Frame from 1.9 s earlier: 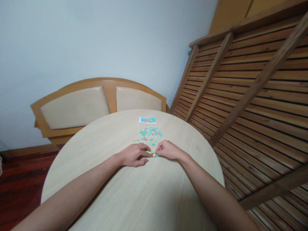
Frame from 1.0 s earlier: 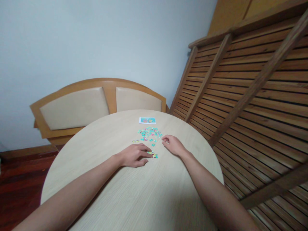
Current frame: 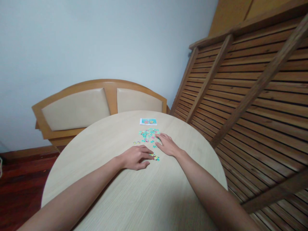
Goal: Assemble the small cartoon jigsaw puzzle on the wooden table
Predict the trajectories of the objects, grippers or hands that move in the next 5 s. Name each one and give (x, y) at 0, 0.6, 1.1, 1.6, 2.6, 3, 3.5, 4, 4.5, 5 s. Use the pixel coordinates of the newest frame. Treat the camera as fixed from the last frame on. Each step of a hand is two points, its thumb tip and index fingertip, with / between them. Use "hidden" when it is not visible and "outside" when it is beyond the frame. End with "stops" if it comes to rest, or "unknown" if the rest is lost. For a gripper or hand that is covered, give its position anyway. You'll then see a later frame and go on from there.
left hand: (148, 164)/(156, 160) (148, 164)/(156, 160) (148, 164)/(157, 160) (148, 162)/(156, 160) (148, 163)/(156, 160) (148, 163)/(156, 160) (148, 159)/(154, 157) (151, 155)/(153, 149) (151, 155)/(153, 150) (153, 151)/(151, 145)
right hand: (155, 143)/(154, 135) (157, 147)/(155, 138) (160, 147)/(157, 139) (164, 149)/(156, 145) (160, 151)/(155, 147) (160, 153)/(156, 147) (161, 152)/(157, 146) (155, 156)/(154, 153) (155, 157)/(154, 154) (152, 152)/(150, 150)

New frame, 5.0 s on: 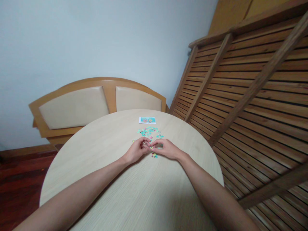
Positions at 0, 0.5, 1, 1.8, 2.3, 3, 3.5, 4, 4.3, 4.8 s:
teal puzzle piece: (158, 150) (158, 150) (158, 150) (158, 150) (158, 150) (158, 150) (159, 150) (155, 148) (153, 150) (152, 153)
left hand: (152, 149)/(150, 143) (153, 158)/(156, 156) (150, 163)/(154, 163) (151, 166)/(153, 163) (150, 166)/(153, 163) (150, 166)/(154, 164) (150, 156)/(154, 156) (151, 152)/(152, 149) (153, 152)/(152, 152) (150, 153)/(151, 153)
right hand: (151, 150)/(149, 148) (156, 146)/(154, 145) (155, 147)/(154, 147) (153, 150)/(156, 151) (154, 150)/(157, 151) (160, 151)/(158, 150) (161, 152)/(160, 150) (156, 151)/(156, 149) (152, 152)/(153, 150) (157, 153)/(155, 152)

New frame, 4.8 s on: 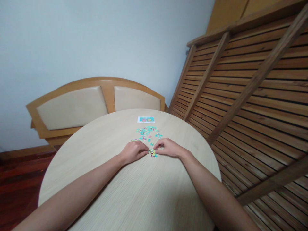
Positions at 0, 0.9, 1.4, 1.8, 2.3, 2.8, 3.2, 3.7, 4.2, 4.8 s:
left hand: (148, 152)/(150, 152) (149, 153)/(149, 153) (149, 155)/(149, 155) (133, 141)/(134, 139) (131, 141)/(134, 140) (134, 143)/(137, 142) (143, 147)/(146, 140) (147, 151)/(150, 147) (148, 156)/(152, 155) (148, 157)/(152, 155)
right hand: (155, 152)/(154, 150) (155, 153)/(153, 154) (155, 153)/(152, 153) (154, 152)/(152, 152) (155, 146)/(154, 146) (158, 145)/(154, 141) (156, 145)/(150, 136) (157, 146)/(156, 143) (158, 147)/(157, 144) (159, 148)/(157, 146)

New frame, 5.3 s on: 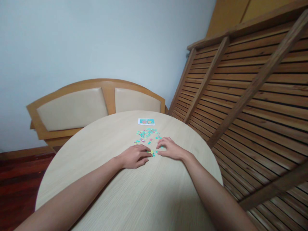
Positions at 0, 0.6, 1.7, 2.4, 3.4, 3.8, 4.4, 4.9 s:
teal puzzle piece: (156, 151) (156, 153) (157, 155) (156, 158) stops
left hand: (147, 160)/(153, 157) (147, 161)/(154, 156) (147, 162)/(154, 157) (148, 162)/(153, 160) (146, 150)/(147, 144) (140, 144)/(140, 141) (139, 144)/(141, 139) (139, 144)/(142, 139)
right hand: (158, 154)/(157, 150) (157, 156)/(157, 152) (159, 149)/(158, 147) (167, 144)/(163, 140) (156, 145)/(153, 141) (145, 140)/(143, 135) (144, 144)/(143, 143) (142, 136)/(141, 131)

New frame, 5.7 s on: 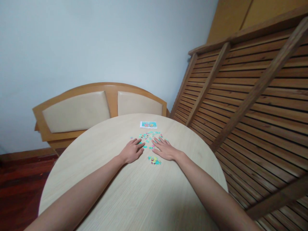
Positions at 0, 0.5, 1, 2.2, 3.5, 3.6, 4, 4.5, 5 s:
left hand: (144, 149)/(146, 145) (145, 151)/(149, 150) (149, 156)/(152, 154) (149, 156)/(151, 153) (148, 156)/(151, 153) (148, 156)/(151, 152) (148, 156)/(151, 153) (148, 156)/(151, 153) (147, 152)/(148, 149)
right hand: (152, 150)/(151, 141) (157, 153)/(155, 142) (160, 152)/(159, 143) (159, 144)/(158, 140) (160, 147)/(158, 142) (160, 147)/(158, 143) (159, 147)/(157, 143) (158, 148)/(156, 143) (157, 145)/(153, 144)

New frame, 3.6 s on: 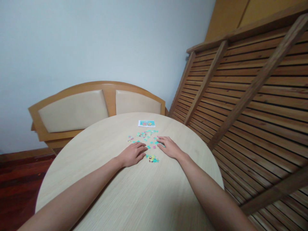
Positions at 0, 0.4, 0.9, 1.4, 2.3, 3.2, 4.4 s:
left hand: (146, 154)/(148, 151) (145, 154)/(148, 151) (146, 154)/(149, 151) (145, 150)/(146, 148) (146, 147)/(145, 150) (145, 154)/(147, 155) (147, 157)/(150, 156)
right hand: (158, 145)/(156, 141) (157, 145)/(155, 141) (156, 146)/(154, 142) (154, 143)/(151, 142) (148, 156)/(149, 153) (151, 159)/(148, 153) (151, 159)/(148, 153)

